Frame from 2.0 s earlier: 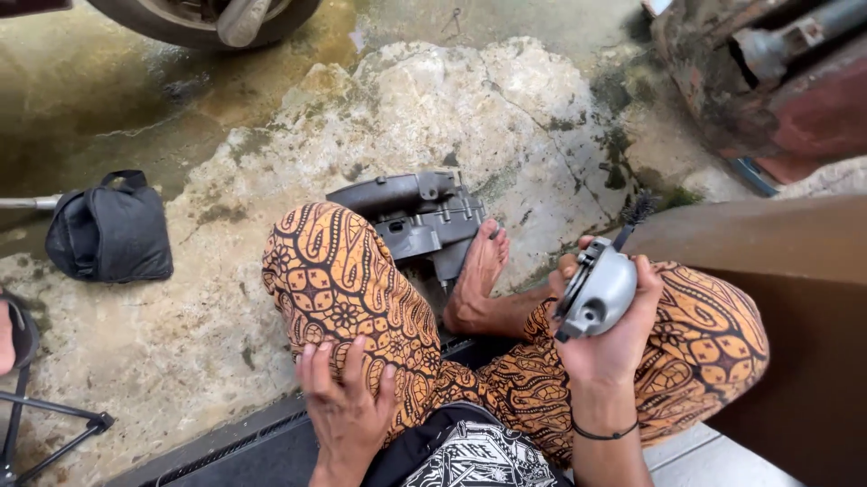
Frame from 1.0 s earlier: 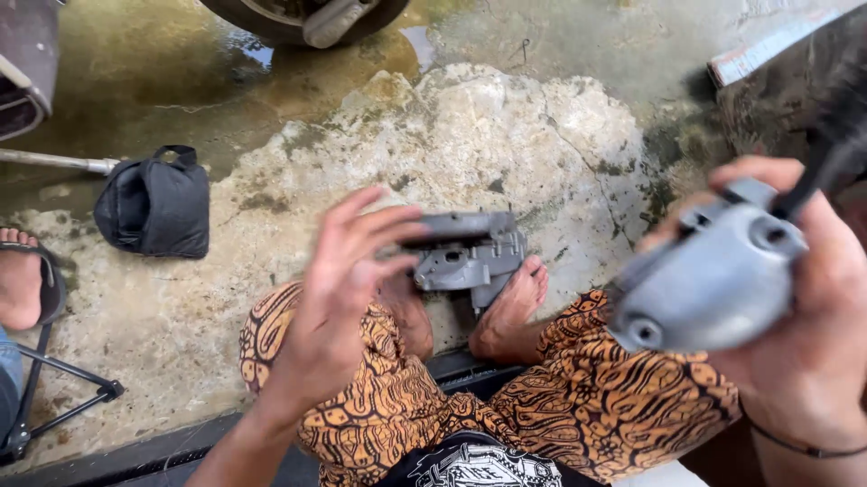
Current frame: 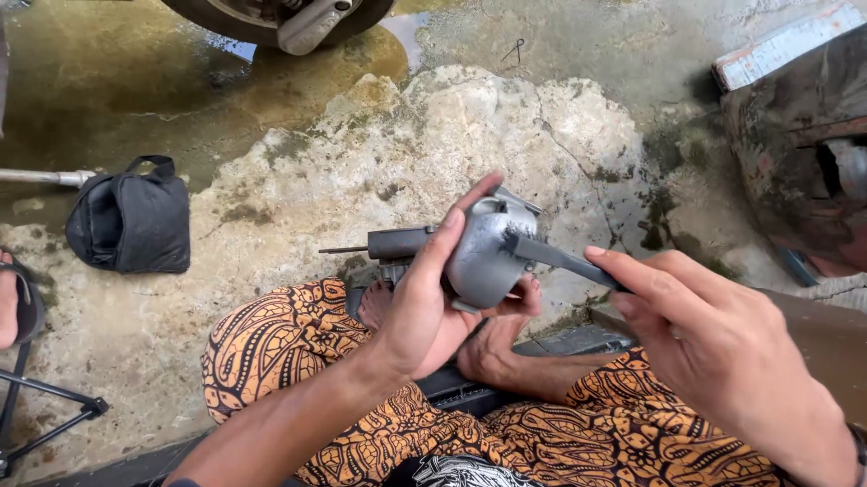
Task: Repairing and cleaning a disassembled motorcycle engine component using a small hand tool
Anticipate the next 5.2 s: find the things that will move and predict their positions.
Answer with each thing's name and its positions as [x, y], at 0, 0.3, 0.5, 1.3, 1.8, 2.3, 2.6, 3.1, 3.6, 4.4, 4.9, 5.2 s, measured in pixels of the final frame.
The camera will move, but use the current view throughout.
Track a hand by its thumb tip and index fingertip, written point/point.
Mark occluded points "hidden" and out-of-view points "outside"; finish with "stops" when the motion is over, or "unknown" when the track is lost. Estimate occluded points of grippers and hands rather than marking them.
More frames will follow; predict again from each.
silver domed metal engine cover: [488, 252] [495, 263] [494, 260] [493, 263] [500, 266] [505, 272] [508, 272] [509, 269] [514, 269] [517, 281] [542, 296] [543, 296]
dark-handled wire brush: [576, 265] [578, 288] [573, 286] [578, 285] [564, 316] [564, 325] [580, 304] [571, 310] [580, 305] [608, 301] [600, 334] [607, 328]
left hand: [461, 215]/[500, 174] [474, 224]/[516, 199] [475, 218]/[505, 197] [478, 223]/[511, 202] [487, 230]/[513, 204] [497, 240]/[521, 210] [486, 232]/[527, 209] [489, 232]/[520, 210] [492, 239]/[520, 211] [483, 246]/[527, 220] [514, 267]/[557, 240] [521, 261]/[562, 242]
right hand: [626, 297]/[597, 252] [645, 329]/[623, 276] [631, 325]/[612, 274] [626, 317]/[613, 281] [618, 343]/[595, 301] [614, 339]/[588, 311] [628, 326]/[617, 295] [618, 331]/[603, 296] [623, 322]/[608, 293] [640, 302]/[624, 282] [611, 334]/[629, 312] [617, 324]/[641, 311]

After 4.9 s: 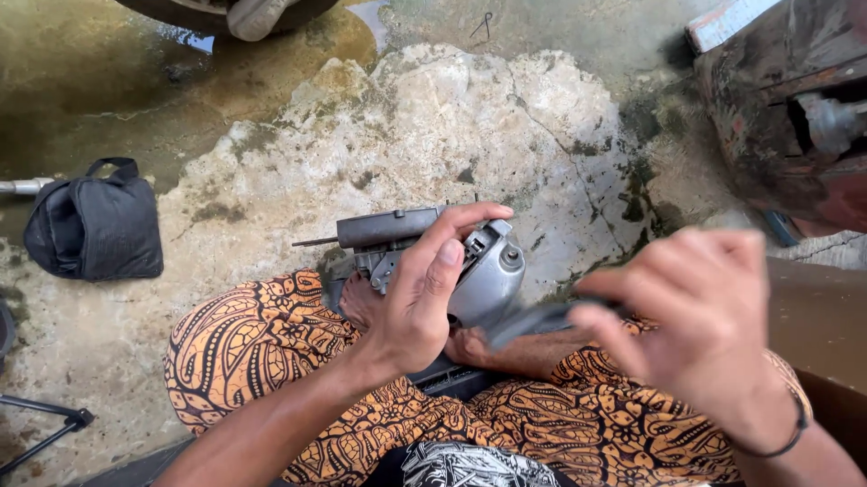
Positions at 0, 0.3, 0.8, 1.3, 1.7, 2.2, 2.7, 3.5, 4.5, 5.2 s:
silver domed metal engine cover: [488, 276] [492, 276] [491, 277] [493, 286] [499, 290] [503, 295] [504, 295] [507, 297] [516, 300] [506, 296]
dark-handled wire brush: [558, 313] [566, 306] [542, 327] [552, 326] [559, 324] [557, 337] [581, 309] [601, 300] [539, 356] [619, 286]
left hand: [451, 247]/[506, 217] [462, 241]/[512, 218] [478, 244]/[508, 213] [483, 251]/[517, 227] [491, 257]/[528, 232] [495, 263]/[529, 232] [495, 262]/[532, 233] [500, 267]/[537, 237] [506, 270]/[542, 238] [500, 263]/[535, 230]
right hand: [568, 312]/[588, 287] [573, 301]/[601, 285] [549, 320]/[593, 311] [567, 326]/[602, 309] [578, 315]/[619, 297] [566, 336]/[604, 313] [603, 288]/[628, 286] [613, 274]/[634, 272] [538, 349]/[580, 330] [635, 263]/[674, 273]

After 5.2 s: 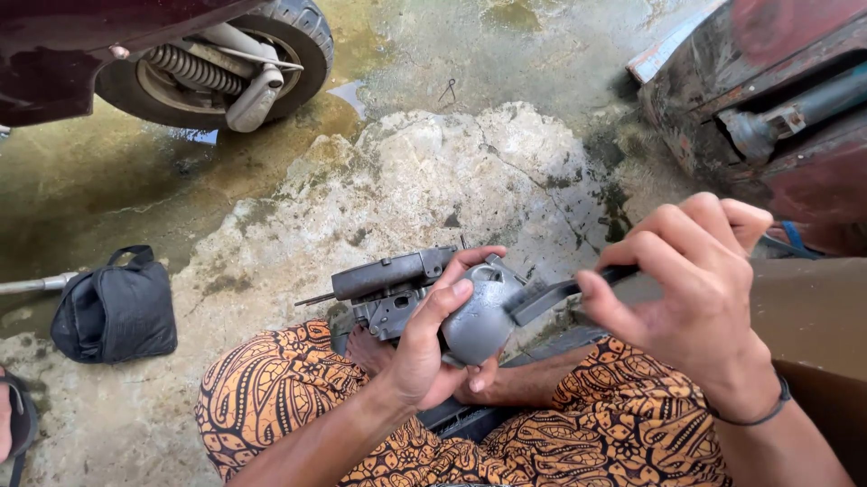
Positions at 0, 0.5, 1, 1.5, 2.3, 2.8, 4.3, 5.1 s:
silver domed metal engine cover: [481, 313] [484, 304] [484, 308] [486, 311] [489, 313] [509, 309] [520, 310] [544, 318]
dark-handled wire brush: [566, 288] [526, 343] [525, 345] [557, 304] [521, 352] [559, 321] [546, 356] [607, 318]
left hand: [469, 284]/[499, 254] [467, 280]/[496, 248] [472, 283]/[497, 250] [476, 286]/[503, 255] [479, 287]/[502, 253] [496, 286]/[521, 253] [508, 287]/[531, 253] [535, 290]/[558, 261]
right hand: [573, 267]/[610, 272] [514, 340]/[562, 313] [512, 344]/[563, 319] [559, 293]/[602, 288] [511, 344]/[554, 335] [579, 290]/[611, 306] [559, 325]/[603, 341] [628, 255]/[670, 306]

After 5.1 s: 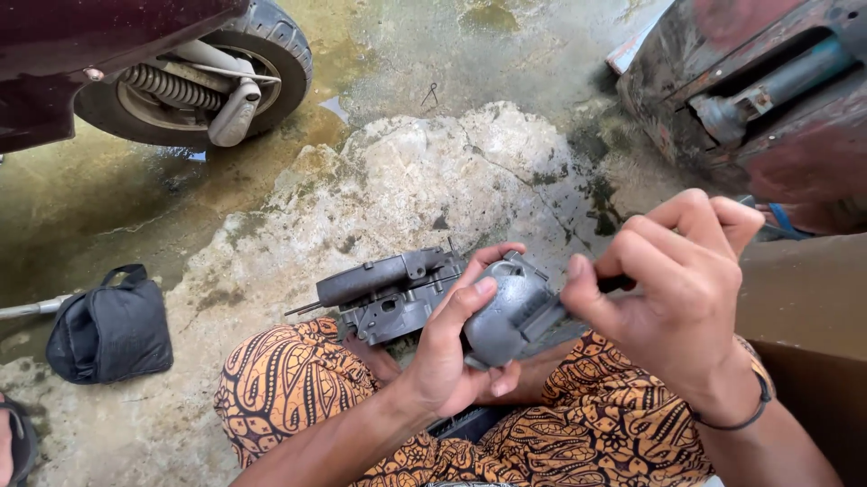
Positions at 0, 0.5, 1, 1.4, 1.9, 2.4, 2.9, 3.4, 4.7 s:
silver domed metal engine cover: [507, 311] [503, 310] [501, 314] [500, 318] [495, 314] [493, 316] stops
dark-handled wire brush: [561, 307] [517, 365] [528, 346] [507, 374] [530, 341] [548, 315] [505, 369] [525, 344] [501, 376]
left hand: [494, 284]/[520, 254] [486, 286]/[512, 248] [488, 291]/[517, 260] [493, 298]/[514, 264] [486, 293]/[511, 260] [484, 294]/[505, 259] [479, 291]/[499, 252] [477, 296]/[504, 262] [478, 298]/[499, 258]
right hand: [577, 243]/[621, 291] [523, 312]/[575, 336] [547, 289]/[590, 317] [519, 315]/[564, 344] [548, 281]/[593, 313] [557, 256]/[605, 297] [510, 316]/[569, 338] [543, 282]/[590, 314] [503, 326]/[562, 345]

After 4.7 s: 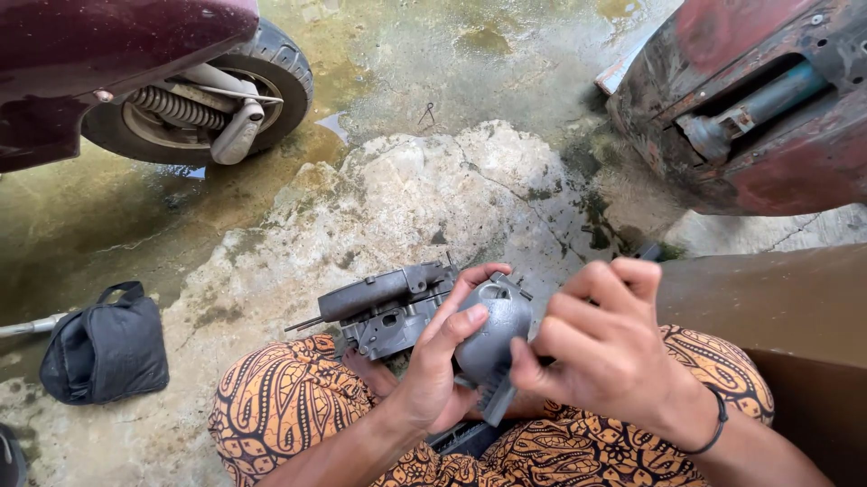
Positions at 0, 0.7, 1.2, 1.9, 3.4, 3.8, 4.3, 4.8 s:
dark-handled wire brush: [509, 387] [530, 356] [506, 386] [528, 361] [518, 374] [547, 329] [508, 384] [529, 356]
right hand: [510, 338]/[567, 356] [539, 300]/[590, 329] [513, 336]/[567, 356] [535, 306]/[579, 330] [529, 312]/[573, 340] [561, 267]/[606, 309] [514, 334]/[566, 354] [547, 298]/[590, 332]

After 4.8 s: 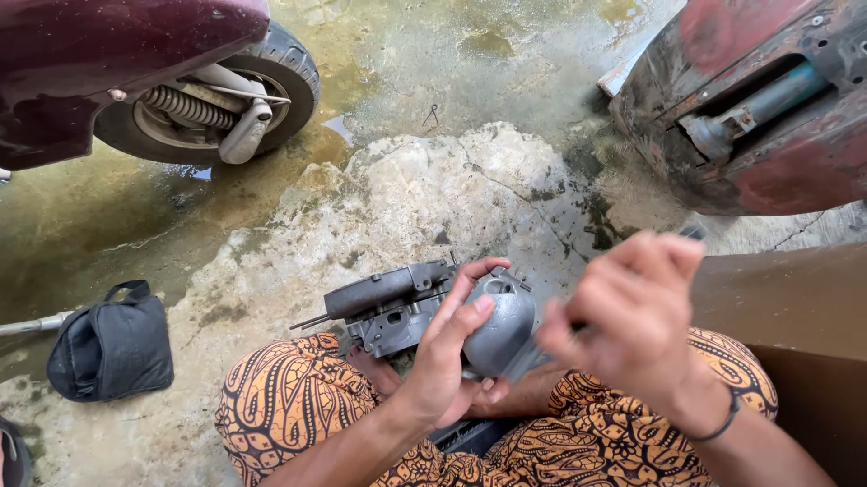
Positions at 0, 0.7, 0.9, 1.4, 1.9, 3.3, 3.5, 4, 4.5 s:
dark-handled wire brush: [535, 349] [507, 376] [530, 351] [549, 321] [519, 371] [529, 360] [515, 380] [534, 358] [559, 317]
right hand: [553, 293]/[596, 326] [513, 327]/[564, 347] [546, 298]/[588, 325] [567, 263]/[610, 301] [522, 318]/[570, 335] [551, 302]/[582, 332] [526, 323]/[574, 346] [552, 302]/[593, 328] [578, 254]/[616, 294]

